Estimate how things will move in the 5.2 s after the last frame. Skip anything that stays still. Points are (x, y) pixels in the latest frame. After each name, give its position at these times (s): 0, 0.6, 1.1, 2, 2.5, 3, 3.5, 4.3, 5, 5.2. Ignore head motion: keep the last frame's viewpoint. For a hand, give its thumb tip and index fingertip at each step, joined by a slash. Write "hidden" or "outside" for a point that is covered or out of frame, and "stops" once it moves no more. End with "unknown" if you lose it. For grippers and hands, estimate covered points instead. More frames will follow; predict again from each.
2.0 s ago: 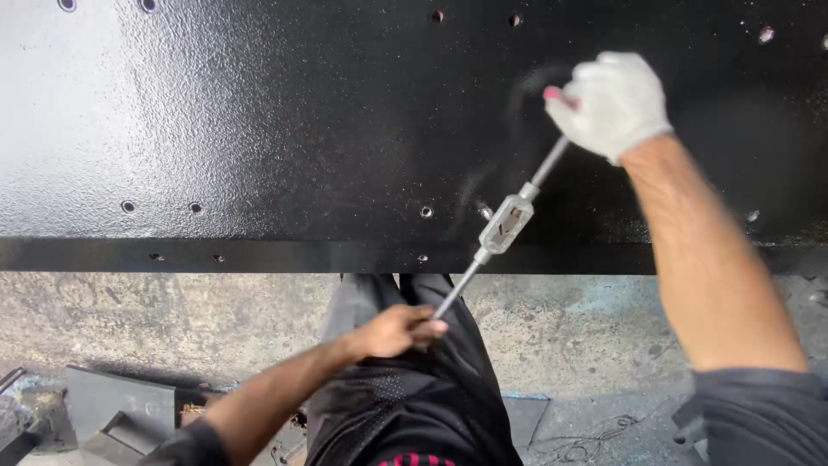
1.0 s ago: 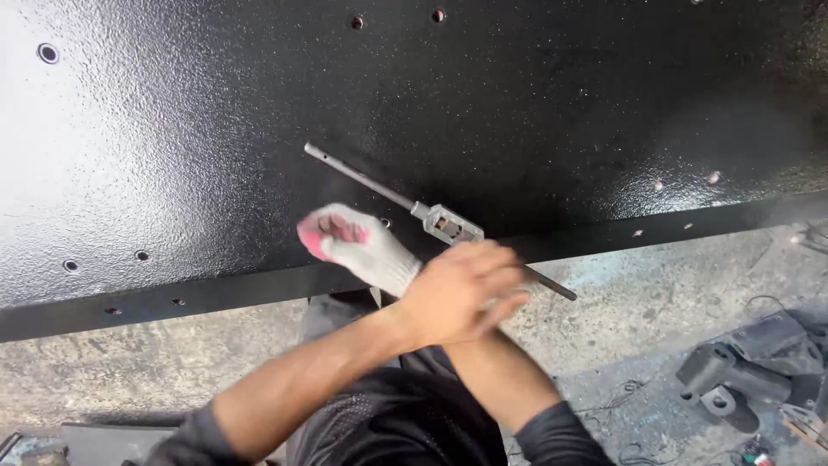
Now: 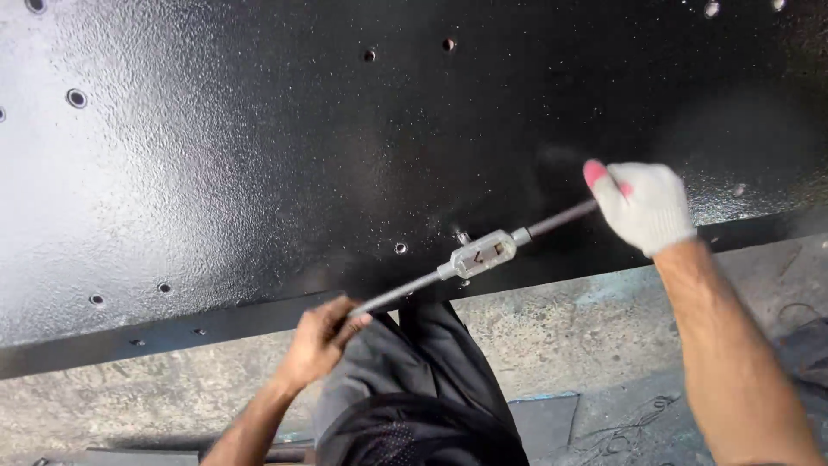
silver tap wrench with tap: (483, 254) (492, 268) (508, 241) (471, 312) (446, 294) (508, 260) (530, 262) (535, 228) (535, 219) (545, 212)
left hand: (367, 320)/(357, 317) (624, 225)/(623, 224) (445, 213)/(441, 194) (642, 178)/(648, 178) (593, 377)/(600, 379) (442, 112)/(433, 118) (521, 426)/(521, 405) (422, 215)/(411, 195) (416, 235)/(407, 223) (422, 242)/(415, 231)
right hand: (588, 169)/(612, 197) (327, 273)/(340, 309) (447, 314)/(456, 294) (388, 388)/(407, 423) (251, 355)/(261, 367) (557, 331)/(540, 341) (469, 57)/(461, 88) (555, 123)/(552, 98) (477, 194)/(478, 169) (475, 268)/(482, 269)

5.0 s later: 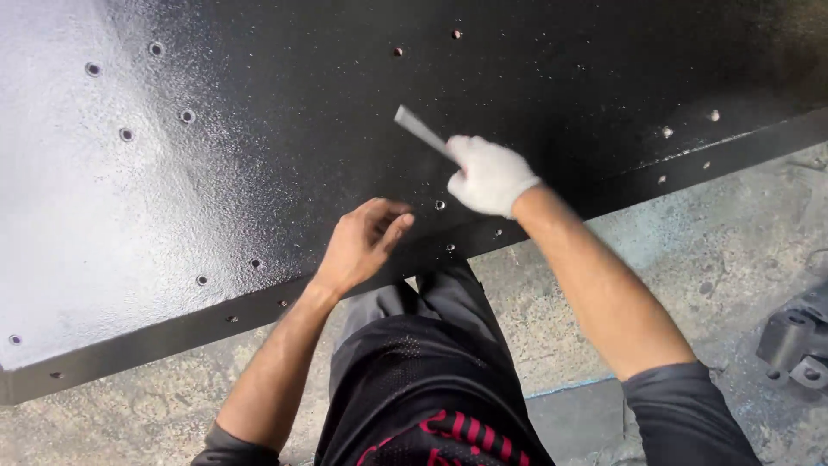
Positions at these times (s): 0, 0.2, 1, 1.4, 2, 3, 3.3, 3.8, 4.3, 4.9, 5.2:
silver tap wrench with tap: (515, 194) (522, 187) (530, 197) (513, 180) (429, 231) (441, 175) (435, 169) (430, 108) (444, 117) (425, 116) (430, 82)
left hand: (409, 221)/(402, 214) (415, 227)/(410, 221) (470, 193)/(468, 178) (501, 150)/(519, 134) (421, 225)/(417, 209) (407, 231)/(403, 211) (400, 224)/(401, 205) (341, 205)/(327, 196) (348, 204)/(332, 195) stops
right hand: (463, 182)/(462, 162) (471, 252)/(481, 255) (517, 206)/(512, 204) (511, 202)/(513, 196) (459, 251)/(438, 234) (459, 206)/(429, 198) (456, 202)/(424, 191) (453, 133)/(431, 95) (463, 117)/(429, 102) (452, 122)/(449, 115) (422, 110)/(433, 98)

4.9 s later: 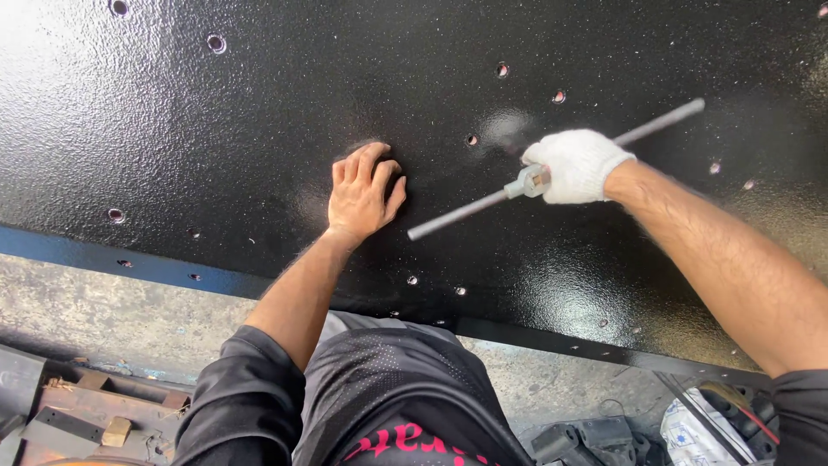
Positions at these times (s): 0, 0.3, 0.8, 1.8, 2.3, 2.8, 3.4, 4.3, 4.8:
silver tap wrench with tap: (549, 175) (563, 151) (567, 161) (568, 170) (558, 186) (548, 183) (550, 159) (538, 179) (532, 189)
left hand: (402, 183)/(394, 167) (406, 180)/(397, 165) (518, 238)/(530, 239) (520, 258)/(512, 243) (497, 251)/(497, 242) (482, 250)/(475, 217) (485, 233)/(481, 225) (391, 133)/(374, 99) (381, 138)/(369, 103)
right hand: (554, 191)/(547, 181) (529, 160)/(536, 156) (569, 162)/(610, 143) (549, 151)/(548, 154) (566, 188)/(561, 148) (547, 193)/(549, 186) (543, 140)/(529, 136) (548, 151)/(538, 151) (622, 194)/(633, 203)

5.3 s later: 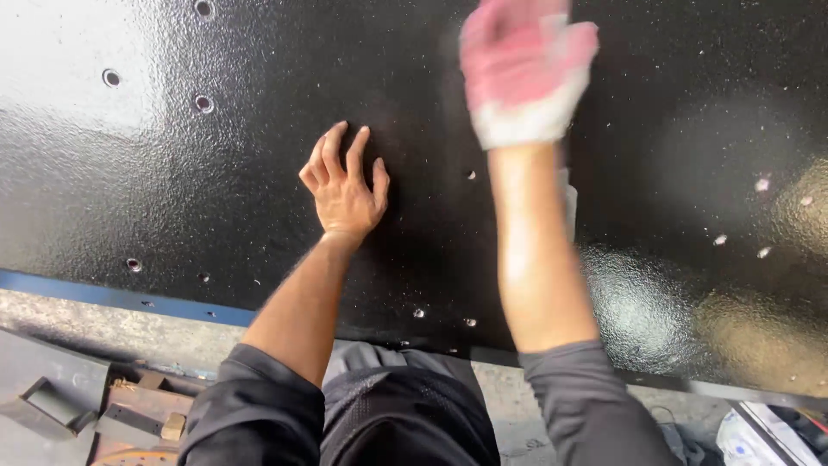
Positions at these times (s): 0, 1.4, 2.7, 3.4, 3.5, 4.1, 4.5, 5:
silver tap wrench with tap: (561, 207) (581, 257) (589, 237) (557, 225) (570, 234) (589, 244) (567, 241) (560, 265)
left hand: (381, 175)/(365, 138) (393, 191)/(382, 156) (392, 194)/(381, 160) (397, 190)/(386, 155) (400, 193)/(389, 158) (397, 199)/(385, 165) (398, 199)/(387, 164) (403, 209)/(392, 174)
right hand: (595, 29)/outside (607, 68)/(593, 84) (499, 93)/(536, 102) (534, 325)/(537, 333) (501, 309)/(499, 325) (552, 108)/(522, 141) (526, 324)/(516, 349) (732, 121)/(698, 131)

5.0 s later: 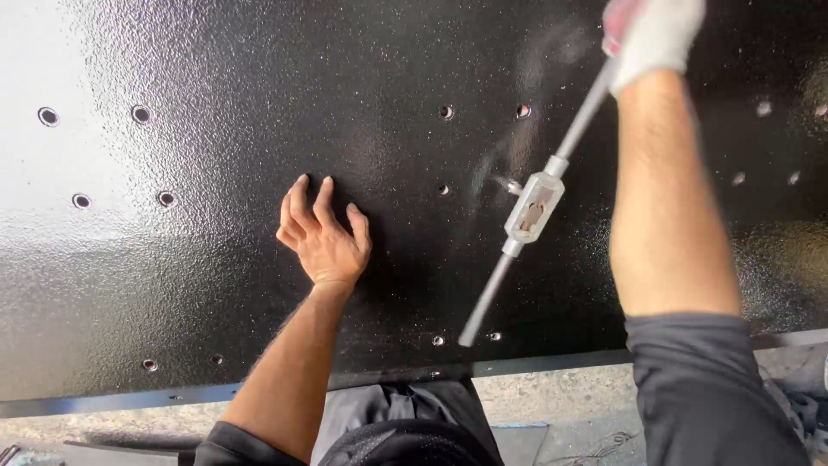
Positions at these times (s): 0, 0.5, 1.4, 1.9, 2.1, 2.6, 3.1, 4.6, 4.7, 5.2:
silver tap wrench with tap: (534, 207) (536, 186) (525, 182) (540, 180) (527, 174) (527, 176) (535, 169) (526, 173) (500, 177) (464, 182)
left hand: (349, 208)/(321, 177) (343, 202)/(316, 173) (339, 198)/(309, 167) (344, 198)/(315, 167) (344, 196)/(315, 164) (349, 197)/(319, 167) (346, 197)/(318, 167) (342, 196)/(314, 166) (339, 196)/(311, 167) (343, 191)/(315, 160)
right hand: outside/(626, 5) (342, 268)/(374, 258) (523, 258)/(543, 266) (423, 255)/(438, 218) (542, 195)/(513, 201) (518, 210)/(513, 177) (562, 190)/(542, 184) (507, 203)/(504, 157) (489, 197)/(467, 161) (451, 197)/(429, 167)

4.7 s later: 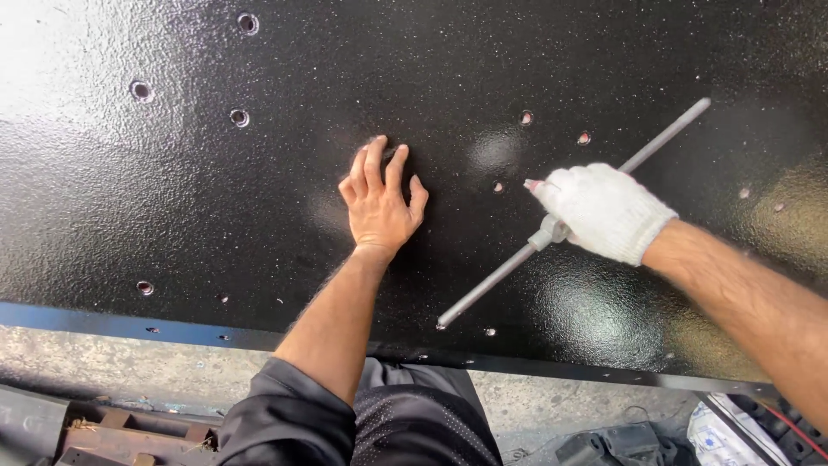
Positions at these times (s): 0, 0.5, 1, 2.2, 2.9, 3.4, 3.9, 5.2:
silver tap wrench with tap: (573, 214) (542, 207) (527, 197) (538, 179) (542, 174) (558, 166) (535, 155) (475, 160)
left hand: (414, 183)/(401, 148) (419, 180)/(406, 144) (419, 175)/(407, 143) (400, 173)/(405, 162) (459, 369)/(466, 364) (488, 313)/(497, 306) (475, 245)/(483, 238) (585, 217)/(611, 193)
right hand: (559, 226)/(547, 192) (526, 216)/(512, 186) (521, 227)/(530, 204) (529, 184)/(511, 167) (535, 202)/(537, 179) (521, 176)/(522, 162) (539, 113)/(604, 89) (372, 128)/(334, 102)

